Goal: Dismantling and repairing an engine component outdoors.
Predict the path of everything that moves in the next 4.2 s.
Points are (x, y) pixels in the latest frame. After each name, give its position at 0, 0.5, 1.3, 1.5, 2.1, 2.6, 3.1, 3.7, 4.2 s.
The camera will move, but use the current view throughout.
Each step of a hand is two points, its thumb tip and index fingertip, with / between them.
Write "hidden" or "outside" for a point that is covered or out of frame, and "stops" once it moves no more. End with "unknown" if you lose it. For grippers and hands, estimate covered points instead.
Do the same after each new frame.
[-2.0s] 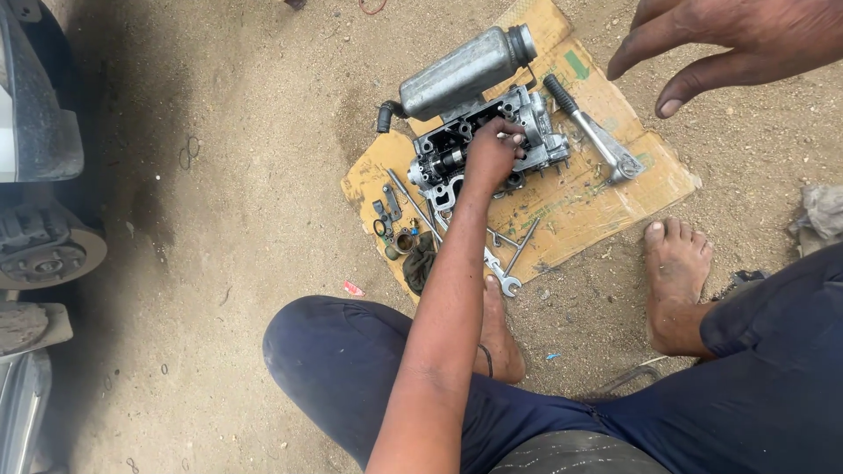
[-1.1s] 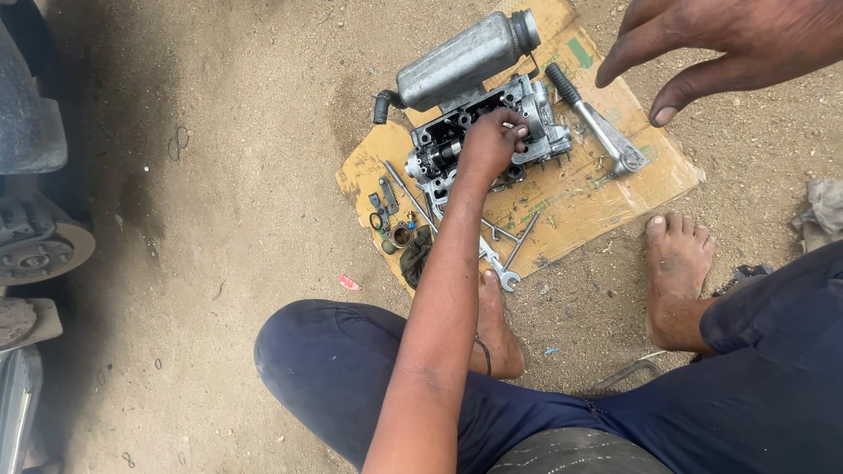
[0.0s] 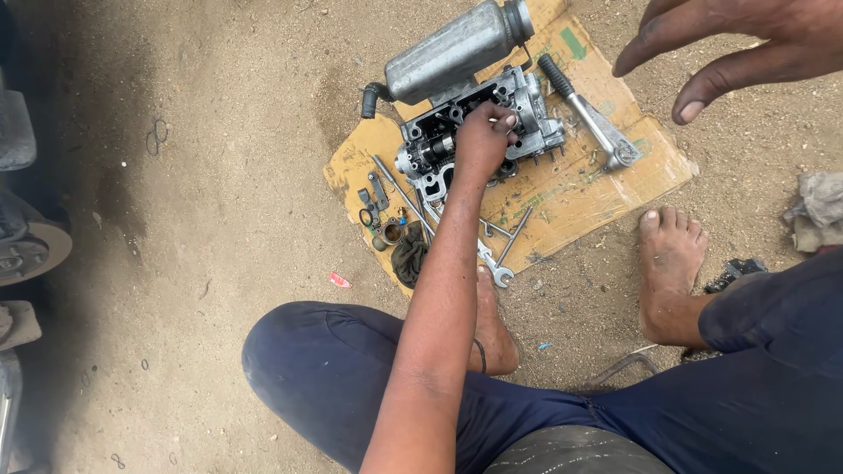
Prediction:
left hand: (511, 117)/(512, 118) (517, 124)/(516, 125) (514, 144)/(521, 132) (514, 144)/(522, 130) (510, 144)/(509, 131) (508, 140)/(513, 131) (514, 134)/(516, 129) stops
right hand: (687, 116)/(623, 70) (696, 114)/(638, 69) (748, 103)/(683, 63) (733, 110)/(668, 74) (699, 129)/(641, 88) (681, 125)/(646, 78) (703, 127)/(652, 84) (719, 125)/(656, 84) (736, 111)/(670, 78)

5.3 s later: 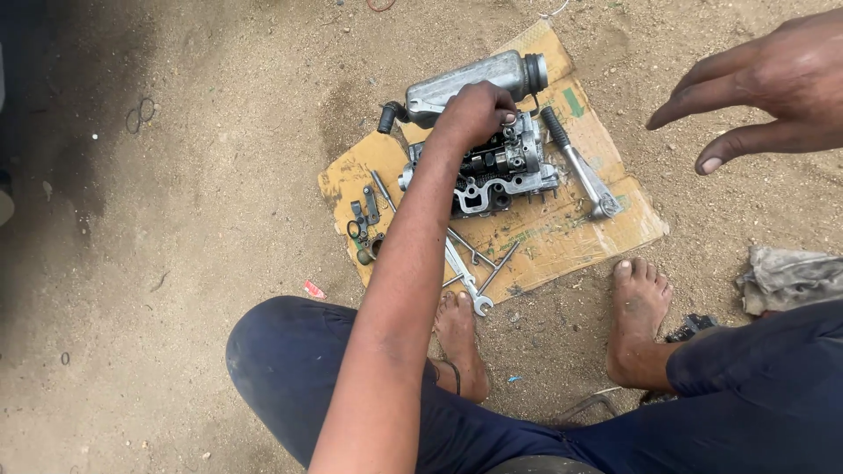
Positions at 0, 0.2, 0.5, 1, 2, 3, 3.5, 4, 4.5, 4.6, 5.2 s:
silver combination wrench: hidden hidden (424, 130) (540, 141) (538, 174) (528, 156) (529, 157) (530, 158) (532, 163) (535, 164) (535, 156)
left hand: (512, 116)/(512, 113) (513, 118)/(512, 116) (510, 121)/(510, 119) (512, 83)/(518, 79) (534, 126)/(536, 114) (514, 115)/(517, 108) (518, 107)/(516, 102) (503, 116)/(511, 108) (504, 123)/(510, 110) (501, 125)/(506, 112) (494, 124)/(502, 114)
right hand: (707, 176)/(654, 128) (709, 176)/(656, 128) (708, 173)/(654, 122) (609, 166)/(580, 99) (531, 183)/(534, 189) (533, 174)/(534, 150) unknown

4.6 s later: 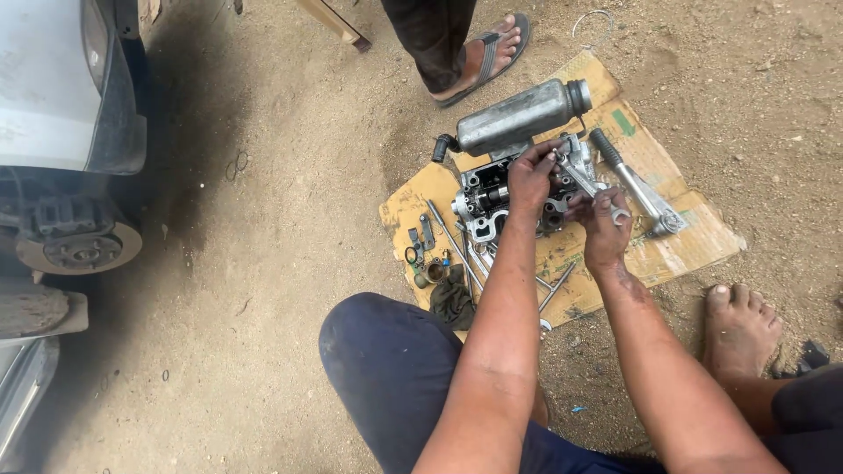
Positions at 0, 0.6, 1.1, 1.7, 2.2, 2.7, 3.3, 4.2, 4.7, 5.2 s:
silver combination wrench: (590, 188) (590, 180) (585, 187) (576, 188) (545, 199) (544, 197) (582, 188) (567, 197) (573, 195) (553, 205)
right hand: (597, 196)/(589, 200) (577, 202)/(579, 192) (586, 196)/(584, 196) (583, 194)/(572, 198) (524, 225)/(537, 217) (521, 228)/(531, 219) (594, 195)/(584, 200) (550, 215)/(554, 213) (568, 208)/(565, 211) (523, 236)/(538, 227)

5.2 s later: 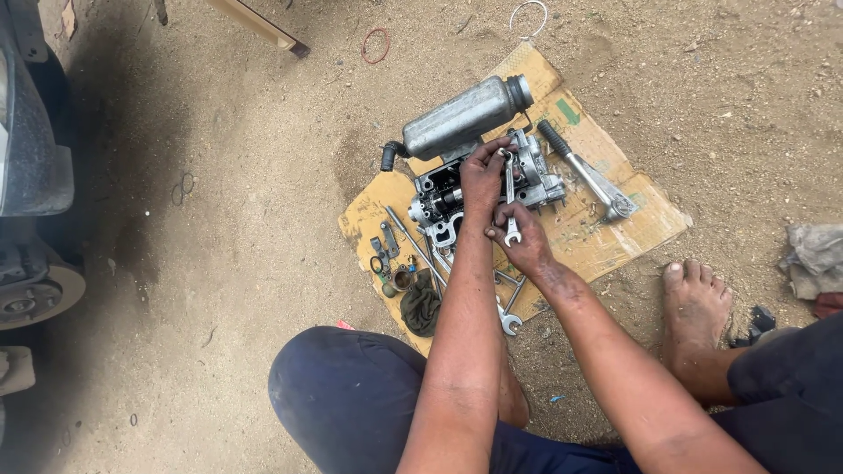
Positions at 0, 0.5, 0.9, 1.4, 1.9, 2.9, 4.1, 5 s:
silver combination wrench: (510, 196) (535, 187) (552, 177) (507, 195) (528, 187) (503, 195) (528, 187) (515, 192)
right hand: (485, 231)/(498, 220) (531, 196)/(527, 199) (564, 175)/(550, 181) (489, 224)/(497, 209) (517, 200)/(516, 203) (485, 227)/(491, 208) (515, 203)/(524, 196) (499, 211)/(507, 198)

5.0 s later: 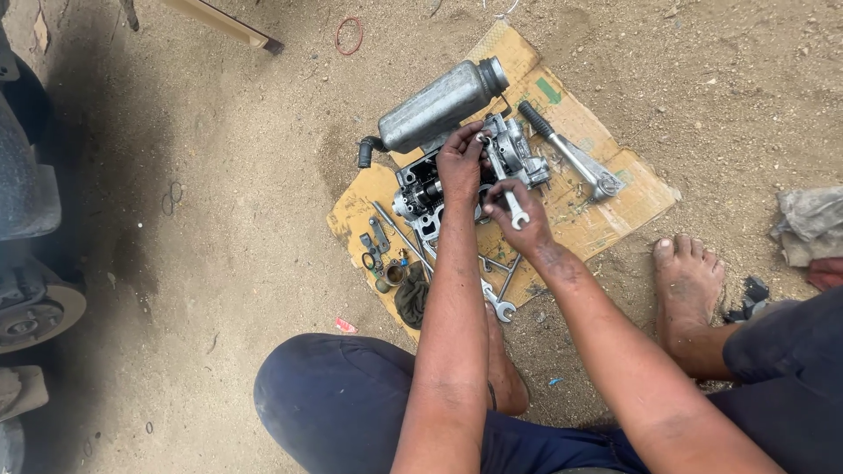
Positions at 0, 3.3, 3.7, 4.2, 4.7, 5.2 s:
silver combination wrench: (503, 182) hidden (571, 191) (564, 189) (538, 204) (546, 201)
left hand: (480, 138)/(481, 123) (447, 171)/(445, 165) (538, 144)/(540, 132) (525, 148)/(524, 135) (524, 152)/(527, 140) (532, 161)/(538, 146)
right hand: (488, 203)/(495, 189) (480, 242)/(476, 235) (563, 210)/(562, 205) (562, 204)/(561, 200) (524, 238)/(523, 229) (537, 229)/(534, 225)

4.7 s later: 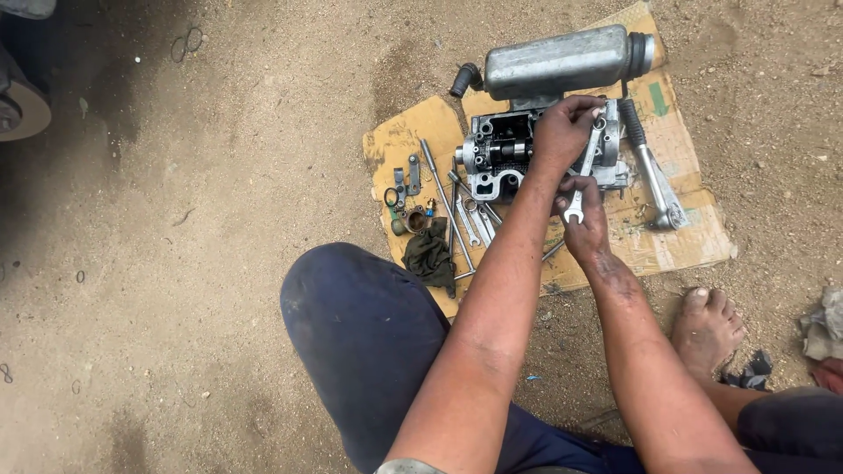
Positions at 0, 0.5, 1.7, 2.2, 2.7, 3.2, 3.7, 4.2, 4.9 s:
silver combination wrench: (585, 170) (595, 170) (631, 165) (571, 161) (572, 157) (577, 158) (582, 166) (583, 170) (546, 156)
left hand: (595, 113)/(603, 102) (598, 125)/(610, 112) (595, 120)/(609, 109) (592, 113)/(603, 100) (591, 115)/(605, 104) (598, 121)/(609, 111) (595, 112)/(612, 103) (582, 110)/(597, 101) (558, 110)/(571, 100)
right hand: (558, 197)/(563, 188) (576, 192)/(577, 187) (631, 172)/(624, 172) (536, 214)/(549, 186) (560, 192)/(554, 176) (548, 188)/(541, 180) (572, 195)/(571, 182) (575, 199)/(565, 192) (528, 184)/(513, 177)

